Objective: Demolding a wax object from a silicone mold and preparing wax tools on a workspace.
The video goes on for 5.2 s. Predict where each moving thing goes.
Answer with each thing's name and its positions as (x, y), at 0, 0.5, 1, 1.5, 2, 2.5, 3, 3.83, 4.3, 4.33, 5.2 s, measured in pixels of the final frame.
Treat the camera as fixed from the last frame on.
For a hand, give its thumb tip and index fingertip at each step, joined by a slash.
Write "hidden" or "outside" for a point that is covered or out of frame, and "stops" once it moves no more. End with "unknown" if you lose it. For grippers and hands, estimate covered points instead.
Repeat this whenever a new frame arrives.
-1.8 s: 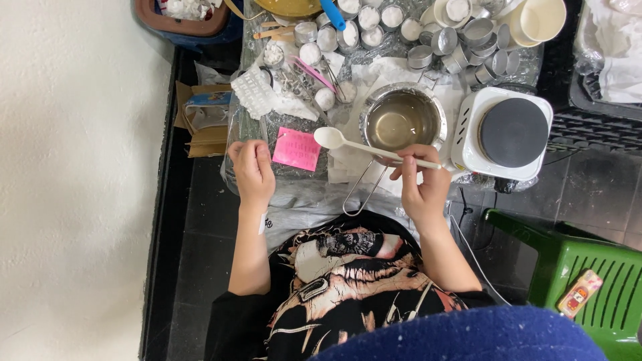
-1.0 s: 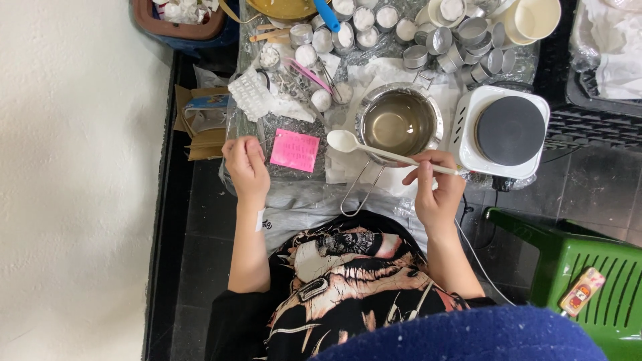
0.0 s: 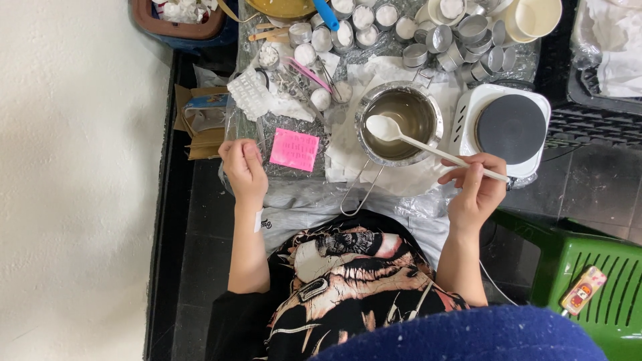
thin metal tool with pink handle: hidden hidden hidden (258, 156) (261, 159) (261, 158) (280, 167) (422, 157) stops
left hand: (251, 143)/(257, 151) (254, 144)/(261, 152) (249, 145)/(257, 153) (241, 153)/(251, 160) (243, 155)/(256, 165) (243, 161)/(256, 167) (270, 164)/(282, 166) (310, 130)/(305, 114) (310, 117)/(305, 109) (310, 118)/(304, 109) (305, 101)/(295, 99)
right hand: (479, 162)/(471, 161) (485, 161)/(477, 160) (476, 157)/(469, 155) (463, 156)/(466, 147) (477, 165)/(515, 157) (448, 178)/(488, 154) (433, 179)/(445, 173) (417, 158)/(415, 148) stops

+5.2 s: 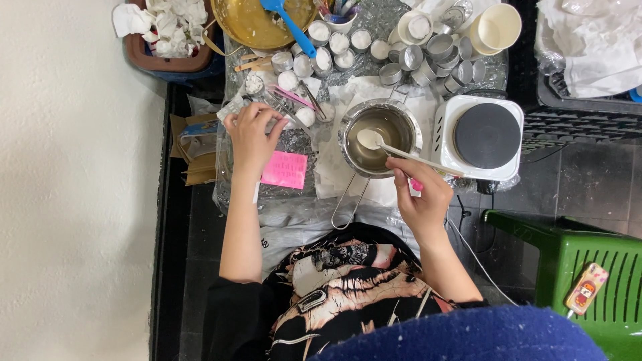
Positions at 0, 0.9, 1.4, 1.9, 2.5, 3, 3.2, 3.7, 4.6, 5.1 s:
thin metal tool with pink handle: (400, 167) (399, 167) (399, 167) (398, 167) (400, 167) (408, 174) (413, 180) (421, 189) (414, 184) (413, 182)
left hand: (288, 122)/(278, 121) (287, 123)/(282, 122) (289, 126)/(282, 126) (290, 127)/(284, 127) (289, 123)/(283, 122) (277, 143)/(268, 127) (285, 170)/(281, 158) (355, 216)/(343, 201) (360, 215)/(346, 197) (362, 207)/(351, 194)
right hand: (396, 167)/(393, 158) (395, 167)/(391, 160) (394, 168)/(390, 159) (394, 168)/(390, 159) (397, 168)/(392, 158) (415, 175)/(411, 170) (417, 180)/(414, 176) (421, 194)/(420, 188) (416, 187)/(413, 181) (423, 186)/(417, 182)

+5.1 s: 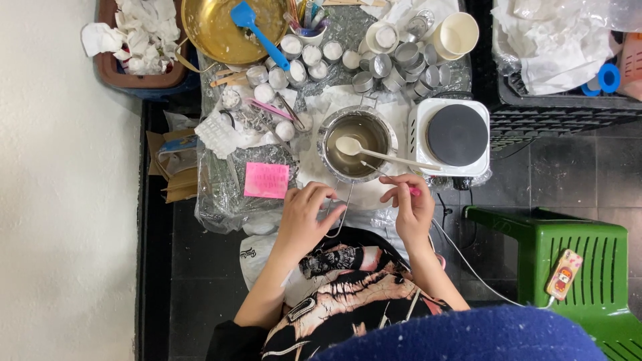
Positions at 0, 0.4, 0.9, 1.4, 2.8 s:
thin metal tool with pink handle: (392, 180) (396, 182) (408, 186) (406, 182) (389, 184)
left hand: (344, 208)/(333, 196) (362, 202)/(333, 183) (349, 196)/(334, 182) (350, 198)/(334, 180) (342, 191)/(332, 178)
right hand: (402, 184)/(396, 180) (403, 184)/(400, 181) (417, 185)/(411, 184) (406, 183)/(403, 181) (396, 190)/(395, 184)

